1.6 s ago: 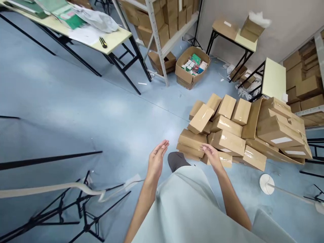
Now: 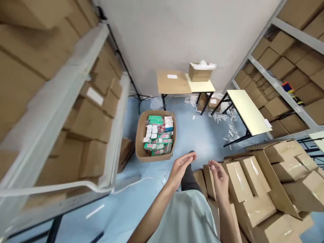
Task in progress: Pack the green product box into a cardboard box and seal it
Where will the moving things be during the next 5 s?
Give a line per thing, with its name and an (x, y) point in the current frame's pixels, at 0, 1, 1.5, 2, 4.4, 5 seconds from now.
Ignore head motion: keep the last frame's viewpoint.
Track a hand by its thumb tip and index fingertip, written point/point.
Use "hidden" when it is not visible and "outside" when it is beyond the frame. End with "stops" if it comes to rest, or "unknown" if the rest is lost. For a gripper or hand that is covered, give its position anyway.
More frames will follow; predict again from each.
left hand: (194, 157)/(196, 154) (224, 90)/(223, 93) (192, 60)/(192, 66) (161, 83)/(165, 87) (158, 151)/(158, 154) (163, 156)/(166, 158)
right hand: (212, 165)/(210, 162) (228, 99)/(226, 102) (201, 67)/(203, 71) (173, 74)/(174, 77) unknown

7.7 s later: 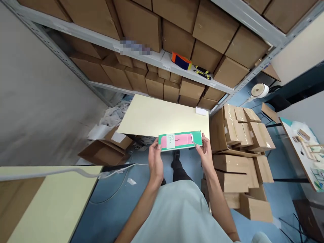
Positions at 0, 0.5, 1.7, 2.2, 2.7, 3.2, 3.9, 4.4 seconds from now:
green product box with pink picture: (180, 140) (169, 106) (145, 89) (141, 87) (146, 105) (157, 94) (154, 101) (156, 102)
right hand: (196, 145)/(199, 139) (183, 105)/(183, 106) (143, 73)/(149, 75) (144, 94)/(143, 79) (139, 126)/(128, 118) (153, 85)/(155, 80) (155, 86)/(158, 90) (157, 89)/(162, 93)

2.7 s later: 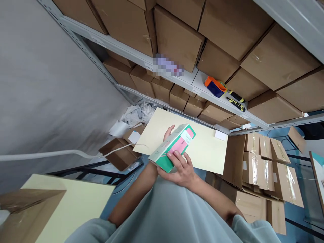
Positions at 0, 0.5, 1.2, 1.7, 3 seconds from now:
green product box with pink picture: (173, 148) (185, 130) (180, 136) (182, 137) (175, 137)
left hand: (176, 134)/(172, 127) (173, 135)/(181, 138) (171, 147)/(171, 144) (177, 150)/(172, 142) (166, 148)/(166, 139)
right hand: (162, 171)/(153, 171) (185, 128)/(188, 120) (186, 123)/(186, 122) (187, 125)/(189, 124) (181, 127)/(184, 123)

